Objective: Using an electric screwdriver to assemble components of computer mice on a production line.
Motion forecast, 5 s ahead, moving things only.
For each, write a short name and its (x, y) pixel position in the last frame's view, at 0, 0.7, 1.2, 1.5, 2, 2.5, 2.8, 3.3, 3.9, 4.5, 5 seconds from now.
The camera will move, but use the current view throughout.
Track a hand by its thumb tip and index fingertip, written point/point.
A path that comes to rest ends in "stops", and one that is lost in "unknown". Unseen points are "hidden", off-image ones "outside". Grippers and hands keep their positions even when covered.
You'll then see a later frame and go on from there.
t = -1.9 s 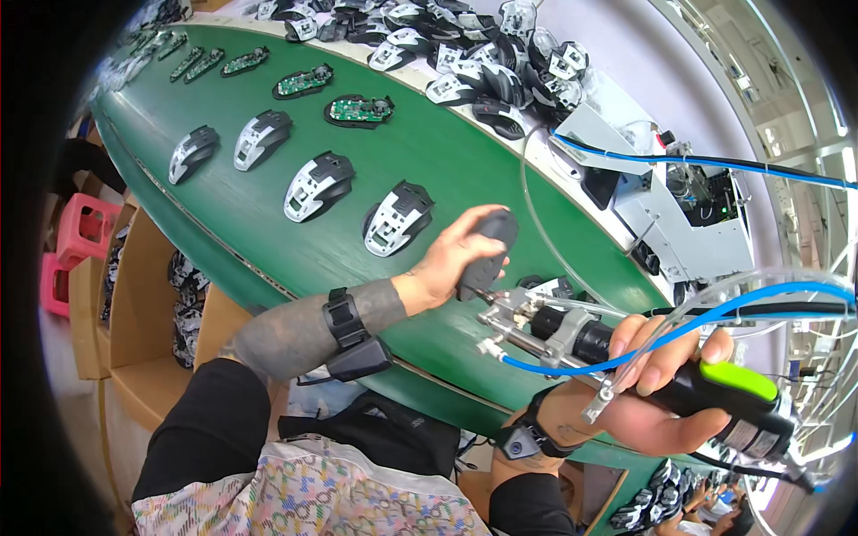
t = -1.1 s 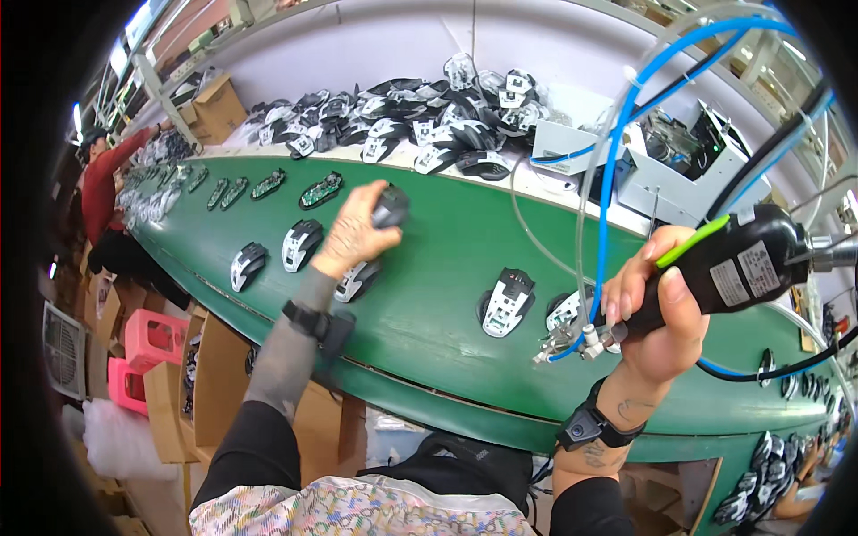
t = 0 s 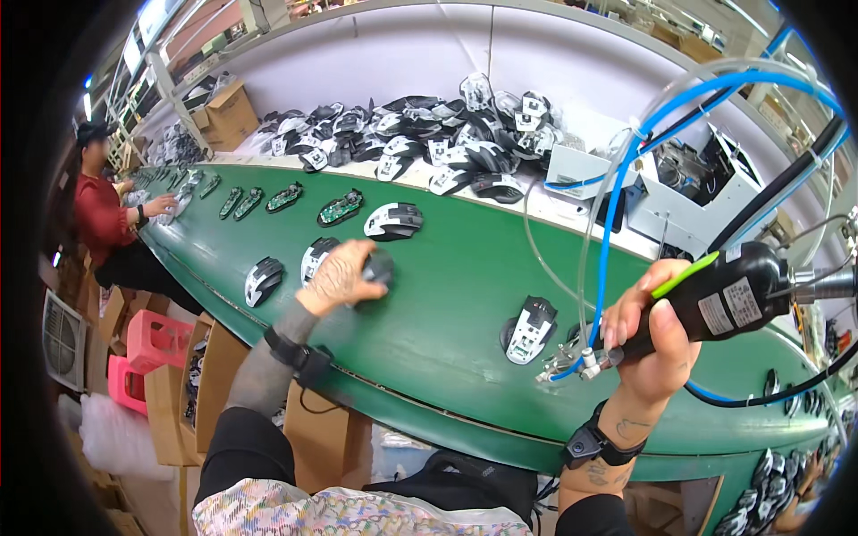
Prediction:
black and green electric screwdriver: (700, 303) (690, 303) (727, 316) (717, 313) (714, 310) (705, 310) (699, 311) (715, 316) (713, 318) (699, 322) (696, 321)
black and white computer mouse: (393, 221) (393, 221) (393, 221) (393, 221) (406, 226) (406, 235) stops
black and white computer mouse: (371, 272) (336, 212) (341, 214) (341, 214) (341, 214) (349, 206) (356, 209) (351, 218) stops
black and white computer mouse: (316, 259) (316, 259) (316, 259) (316, 259) (316, 259) (316, 259) (316, 259) (316, 259) (294, 197) (296, 202) (305, 206)
left hand: (378, 282)/(370, 240) (394, 220)/(399, 193) (522, 387)/(518, 326) (521, 383)/(518, 326) (416, 237)/(409, 203) (376, 201)/(359, 179) (366, 219)/(357, 188) (373, 241)/(348, 208) (300, 212)/(292, 175) (298, 220)/(308, 185) (316, 221)/(306, 190)
right hand: (663, 300)/(650, 277) (659, 295)/(647, 274) (704, 299)/(691, 281) (687, 298)/(674, 284) (683, 300)/(671, 286) (669, 303)/(661, 286) (664, 302)/(656, 285) (676, 305)/(675, 284) (700, 311)/(686, 286) (696, 311)/(682, 291) (689, 308)/(675, 290)

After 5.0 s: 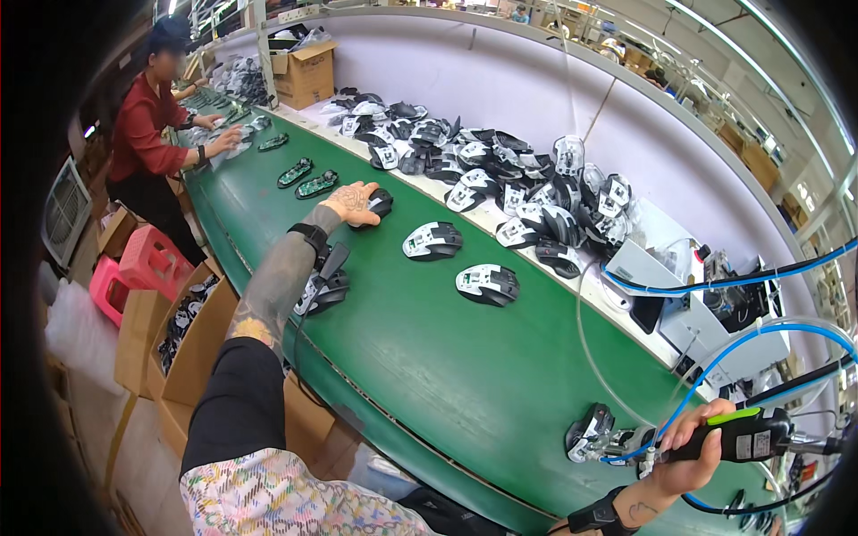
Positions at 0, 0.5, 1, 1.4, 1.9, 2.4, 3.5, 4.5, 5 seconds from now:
black and green electric screwdriver: (721, 440) (720, 436) (724, 439) (721, 442) (713, 433) (717, 428) (702, 460) (696, 469) (686, 463)
black and white computer mouse: (487, 284) (487, 284) (487, 284) (487, 284) (487, 284) (521, 305) (539, 392) stops
black and white computer mouse: (374, 205) (370, 209) (395, 225) stops
black and white computer mouse: (324, 291) (324, 291) (320, 268) (322, 179) (332, 182) (340, 200) stops
left hand: (376, 222)/(376, 187) (376, 227)/(365, 189) (329, 289)/(331, 250) (327, 194)/(329, 165) (342, 196)/(340, 170) (529, 324)/(544, 289) (548, 379)/(562, 362) stops
right hand: (722, 429)/(711, 411) (719, 428)/(708, 406) (723, 423)/(712, 405) (715, 434)/(709, 411) (714, 426)/(702, 401) (710, 404)/(705, 397) (753, 467)/(753, 426) (748, 497)/(755, 445) (738, 485)/(745, 438)

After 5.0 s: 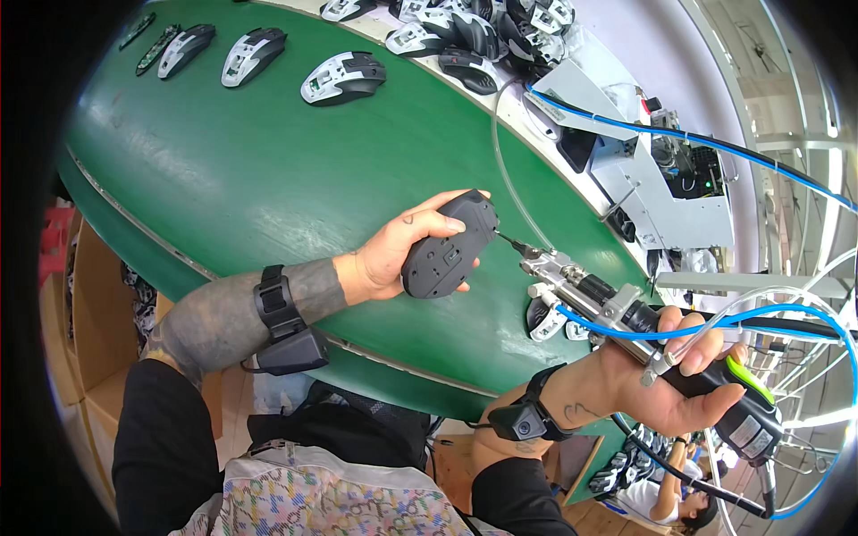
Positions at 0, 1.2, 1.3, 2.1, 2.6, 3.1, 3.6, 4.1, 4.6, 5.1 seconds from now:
black and green electric screwdriver: (670, 359) (639, 370) (643, 372) (647, 385) (633, 375) (638, 381) (675, 361) (683, 345) (680, 343) (690, 377)
black and white computer mouse: (449, 245) (430, 202) (429, 201) (432, 207) (438, 223) (437, 226) (492, 269) stops
black and white computer mouse: (343, 78) (343, 78) (343, 78) (343, 78) (343, 78) (343, 78) (343, 78) (428, 145) (457, 185) (451, 240)
left hand: (459, 223)/(485, 198) (439, 171)/(462, 150) (439, 171)/(462, 150) (440, 177)/(454, 163) (446, 193)/(465, 176) (445, 197)/(461, 181) (452, 213)/(477, 166) (413, 172)/(427, 123) (459, 178)/(473, 163) (455, 221)/(480, 196)
right hand: (733, 404)/(748, 347) (720, 430)/(731, 359) (721, 431)/(733, 361) (721, 448)/(741, 373) (710, 443)/(730, 361) (712, 452)/(731, 371) (719, 397)/(715, 314) (644, 360)/(707, 264) (718, 332)/(728, 297) (726, 405)/(747, 360)

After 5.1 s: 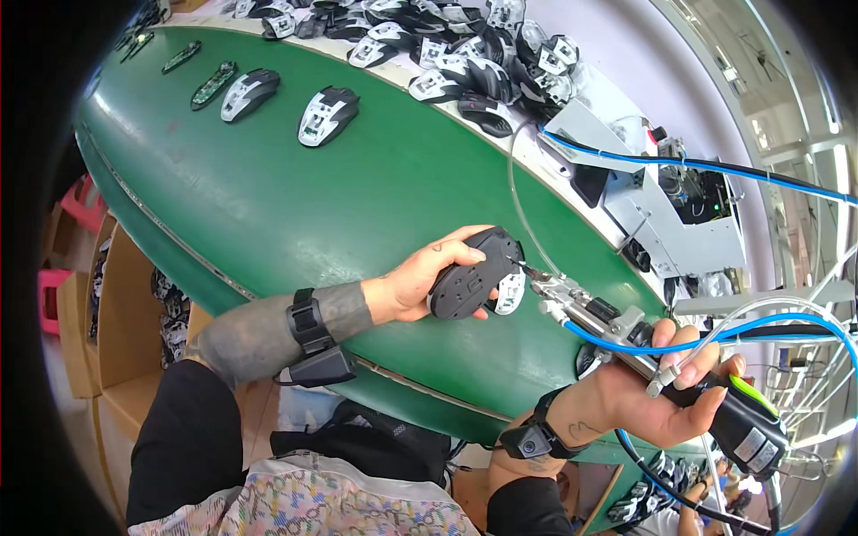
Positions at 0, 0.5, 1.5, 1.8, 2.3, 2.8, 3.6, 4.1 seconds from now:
black and green electric screwdriver: (684, 378) (681, 381) (673, 379) (684, 374) (678, 372) (664, 395) (634, 391) (646, 400)
black and white computer mouse: (473, 273) (474, 288) (445, 269) (461, 269) (441, 271) (425, 241) (426, 244) (439, 245)
left hand: (477, 254)/(498, 233) (479, 283)/(504, 247) (476, 228)/(491, 219) (471, 234)/(496, 230) (468, 236)/(495, 228) (458, 203)/(471, 198) (443, 202)/(475, 200) (448, 209)/(465, 208)
right hand: (720, 400)/(737, 357) (718, 408)/(735, 370) (724, 395)/(733, 357) (717, 399)/(741, 354) (714, 393)/(732, 354) (712, 418)/(728, 372) (683, 429)/(704, 370) (695, 451)/(724, 388)

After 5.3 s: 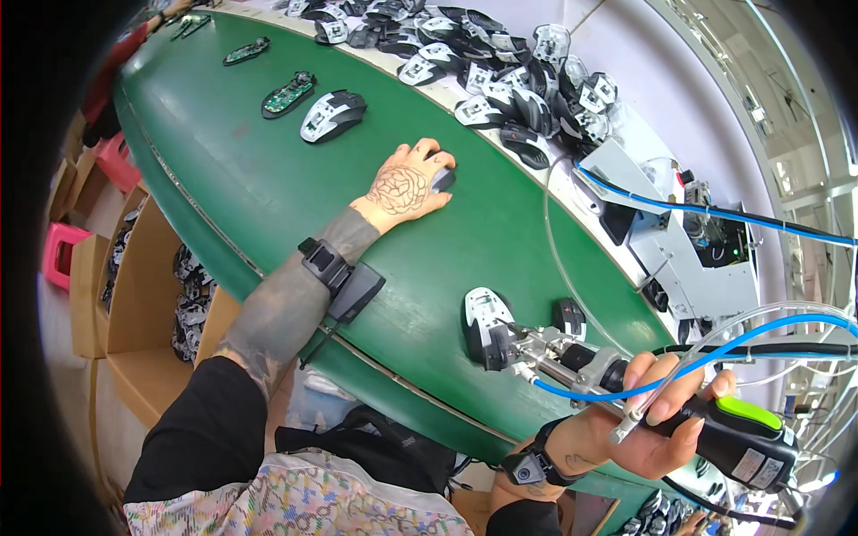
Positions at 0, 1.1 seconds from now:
black and green electric screwdriver: (664, 406) (684, 411)
black and white computer mouse: (437, 178) (500, 302)
left hand: (444, 196)/(452, 159) (512, 282)/(532, 277)
right hand: (699, 427)/(723, 377) (721, 438)/(741, 398)

